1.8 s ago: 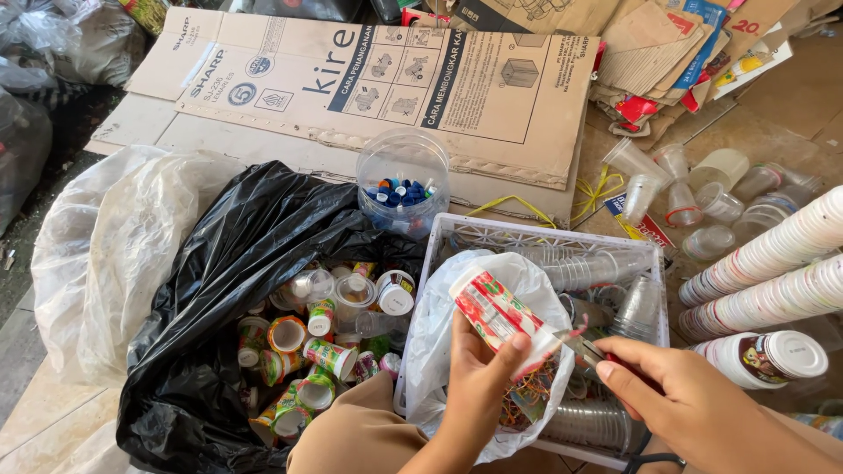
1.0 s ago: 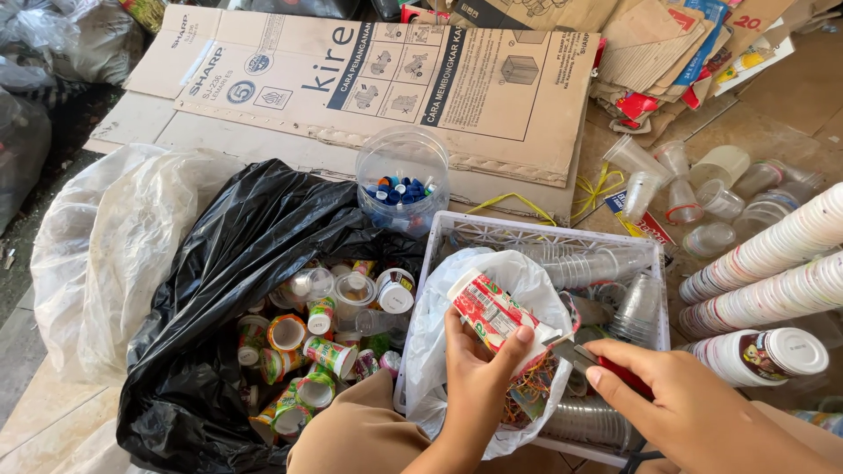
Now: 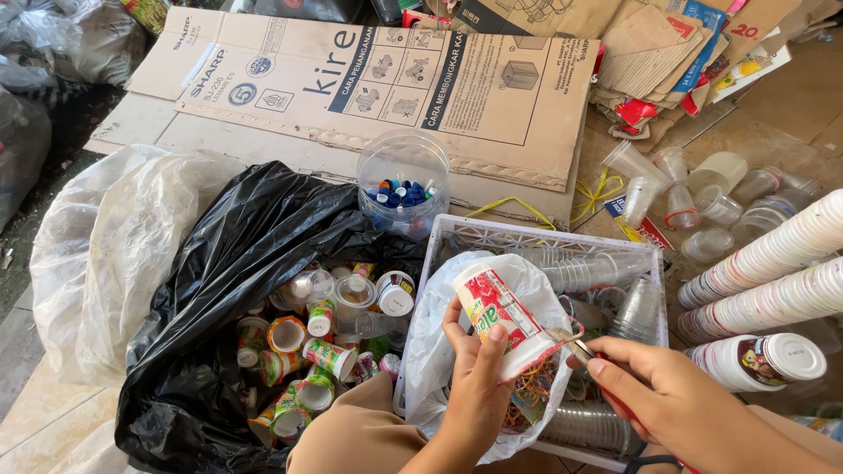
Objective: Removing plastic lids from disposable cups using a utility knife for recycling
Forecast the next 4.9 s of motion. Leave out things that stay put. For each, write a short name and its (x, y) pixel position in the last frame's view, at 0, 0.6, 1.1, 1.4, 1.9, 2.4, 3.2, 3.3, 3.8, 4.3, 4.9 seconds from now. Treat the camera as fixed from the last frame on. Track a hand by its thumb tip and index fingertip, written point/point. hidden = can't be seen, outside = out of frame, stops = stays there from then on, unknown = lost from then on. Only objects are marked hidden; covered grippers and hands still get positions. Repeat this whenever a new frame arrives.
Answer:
red utility knife: (616, 391) (614, 395) (611, 398) (600, 378) (604, 380) (597, 383) (630, 389) (629, 389) (624, 389) (617, 385) (613, 370)
left hand: (495, 330)/(466, 289) (493, 329)/(447, 289) (501, 333)/(438, 289) (502, 333)/(439, 289) (495, 328)/(437, 292) (502, 335)/(444, 302) (511, 338)/(464, 299) (511, 338)/(462, 296) (516, 338)/(471, 292) (506, 333)/(466, 296) (515, 337)/(480, 303)
right hand: (597, 370)/(576, 376) (599, 373)/(572, 368) (595, 377)/(566, 371) (591, 387)/(566, 368) (590, 394)/(569, 369) (582, 397)/(564, 375) (606, 354)/(584, 354) (607, 354)/(586, 354) (601, 359)/(579, 363) (600, 367)/(578, 357) (591, 374)/(570, 367)

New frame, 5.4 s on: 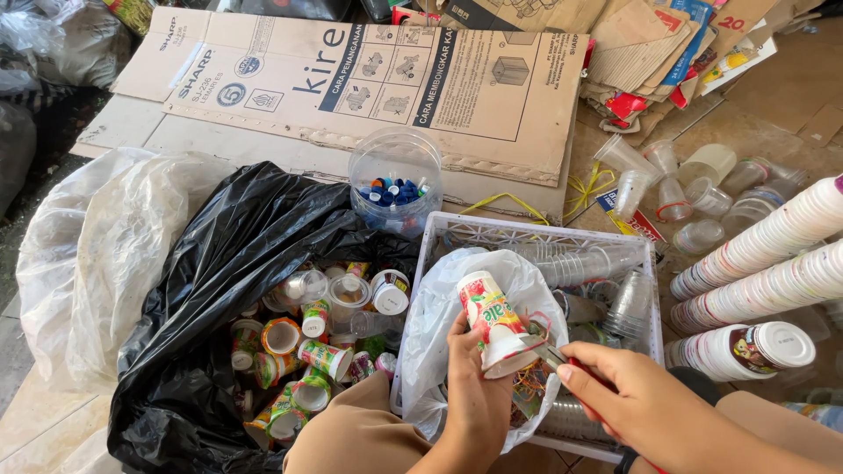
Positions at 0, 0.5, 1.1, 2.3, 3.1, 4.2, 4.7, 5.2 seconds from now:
red and white ale-ale plastic cup: (495, 323) (498, 308) (503, 305) (494, 311) (479, 310) (446, 290) (511, 321) (499, 349)
red utility knife: (587, 392) (620, 389) (627, 390) (626, 398) (633, 391) (614, 334) (636, 399) (623, 444)
thin red plastic lid ring: (537, 328) (560, 313) (564, 304) (553, 310) (562, 277) hidden hidden hidden
left hand: (475, 334)/(475, 302) (498, 341)/(464, 292) (515, 344)/(464, 289) (509, 355)/(450, 284) (508, 359)/(428, 296) (463, 325)/(407, 272) (495, 353)/(495, 285) (492, 398)/(503, 297)
right hand: (567, 380)/(549, 367) (591, 348)/(569, 356) (599, 345)/(570, 344) (596, 347)/(573, 372) (590, 342)/(614, 387) (597, 332)/(602, 343) (631, 358)/(602, 369) (604, 401)/(596, 439)

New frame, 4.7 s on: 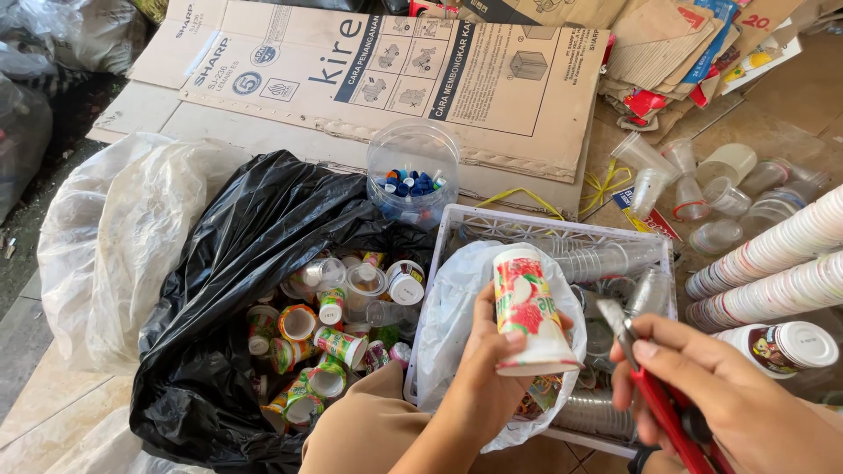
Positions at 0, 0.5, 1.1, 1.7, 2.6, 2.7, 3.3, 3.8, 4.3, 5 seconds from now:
red and white ale-ale plastic cup: (529, 311) (519, 337) (517, 350) (514, 347) (513, 343) (513, 343) (507, 332) (505, 335) (507, 322) (484, 316)
red utility knife: (653, 392) (639, 437) (620, 451) (619, 451) (621, 447) (622, 447) (618, 435) (624, 442) (626, 419) (616, 422)
left hand: (514, 342)/(513, 276) (513, 384)/(522, 287) (511, 397)/(510, 276) (510, 389)/(522, 296) (510, 386)/(508, 283) (510, 385)/(511, 288) (510, 375)/(510, 289) (524, 377)/(482, 276) (529, 362)/(473, 277) (504, 351)/(452, 276)
right hand: (648, 352)/(618, 362) (620, 394)/(611, 432) (606, 422)/(605, 449) (606, 421)/(609, 450) (605, 414)/(610, 446) (605, 413)/(611, 445) (597, 393)/(603, 437) (602, 398)/(606, 445) (606, 380)/(595, 410) (598, 379)/(591, 416)

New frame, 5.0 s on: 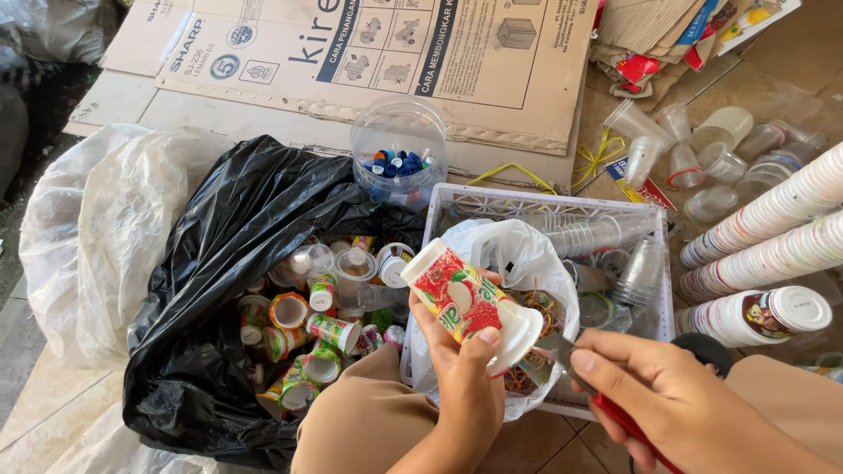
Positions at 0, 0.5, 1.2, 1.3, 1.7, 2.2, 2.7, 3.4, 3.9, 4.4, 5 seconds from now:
red and white ale-ale plastic cup: (469, 305) (484, 311) (487, 310) (487, 310) (487, 309) (494, 309) (483, 301) (497, 303) stops
red utility knife: (607, 404) (613, 398) (611, 396) (611, 396) (608, 399) (606, 395) (603, 402) (609, 391) (613, 390) stops
left hand: (490, 341)/(435, 265) (511, 349)/(451, 268) (516, 346)/(456, 267) (515, 345)/(454, 267) (513, 340)/(447, 268) (525, 343)/(448, 272) (509, 326)/(435, 271) (508, 343)/(451, 271) (511, 328)/(453, 274) (526, 327)/(455, 281) (519, 315)/(446, 287)
right hand: (588, 362)/(582, 399) (591, 358)/(589, 395) (592, 357)/(568, 371) (592, 357)/(574, 379) (591, 359)/(570, 379) (591, 356)/(576, 384) (586, 367)/(575, 392) (591, 355)/(571, 368) (595, 352)/(573, 349) (594, 342)/(588, 376) (596, 343)/(585, 371)

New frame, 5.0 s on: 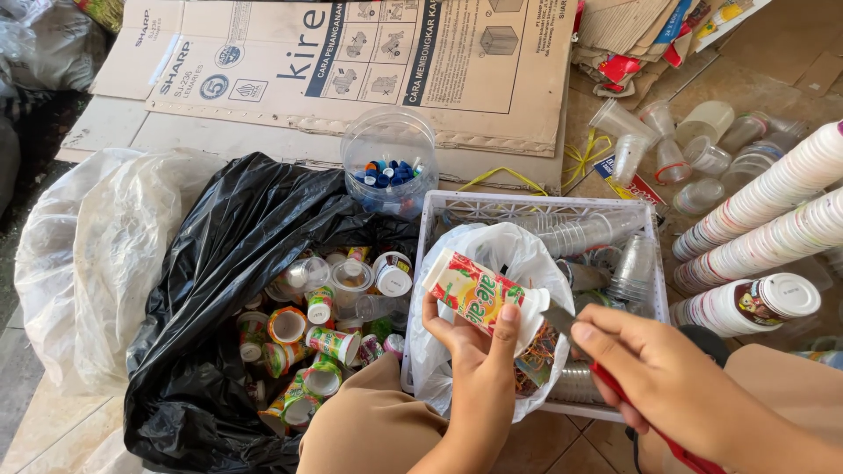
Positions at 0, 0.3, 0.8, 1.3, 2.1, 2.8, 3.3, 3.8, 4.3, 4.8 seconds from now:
red and white ale-ale plastic cup: (485, 298) (495, 299) (484, 292) (476, 298) (473, 299) (529, 329) (541, 332) stops
red utility knife: (609, 381) (628, 337) (600, 336) (574, 337) (598, 296) (647, 373) (644, 395) (631, 398) (642, 394) (644, 406)
left hand: (507, 314)/(437, 289) (511, 316)/(452, 288) (488, 302)/(454, 290) (474, 301)/(456, 290) (438, 287)/(484, 275) (563, 363)/(496, 271) (575, 363)/(486, 265) (582, 361)/(482, 275) (572, 356)/(473, 270) (575, 354)/(473, 274)
right hand: (585, 337)/(576, 366) (571, 349)/(573, 344) (552, 326)/(553, 339) (526, 338)/(535, 345) (549, 295)/(556, 297) (671, 380)/(647, 382) (662, 401)/(642, 396) (653, 404)/(632, 385) (657, 398)/(633, 387) (653, 395)/(632, 395)

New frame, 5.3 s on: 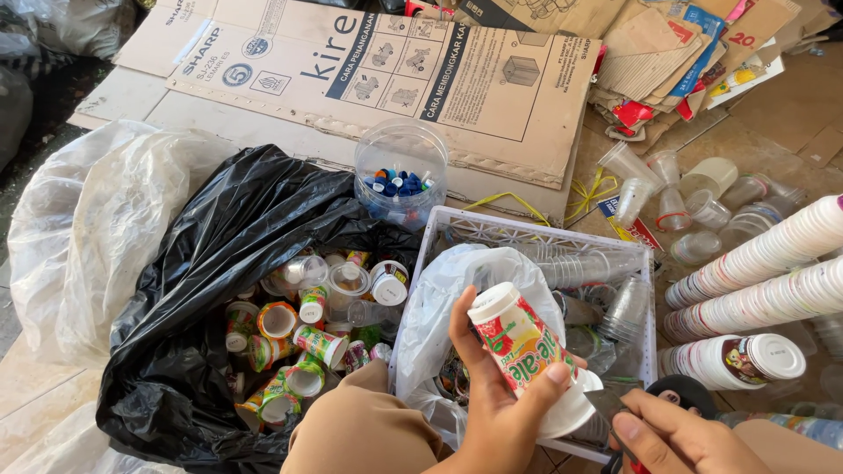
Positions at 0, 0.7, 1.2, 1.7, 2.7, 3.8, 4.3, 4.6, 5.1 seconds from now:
red and white ale-ale plastic cup: (529, 355) (528, 359) (525, 354) (525, 356) (527, 360) (475, 307) (478, 303) (531, 337) (735, 226)
red utility knife: (627, 445) (628, 446) (626, 446) (620, 451) (623, 452) (608, 339) (607, 329) (628, 326) outside
left hand: (561, 378)/(472, 291) (556, 376)/(468, 299) (549, 369)/(467, 294) (527, 358)/(469, 293) (537, 368)/(468, 310) (445, 280)/(475, 281) (481, 304)/(437, 256) (552, 360)/(457, 285) (497, 346)/(439, 281)
right hand: (633, 432)/(613, 422) (635, 434)/(614, 419) (629, 433)/(609, 424) (618, 425)/(599, 416) (604, 415)/(607, 451) (561, 328)/(584, 348) (548, 320)/(561, 258) (558, 336)/(560, 287) (769, 266)/(818, 206)

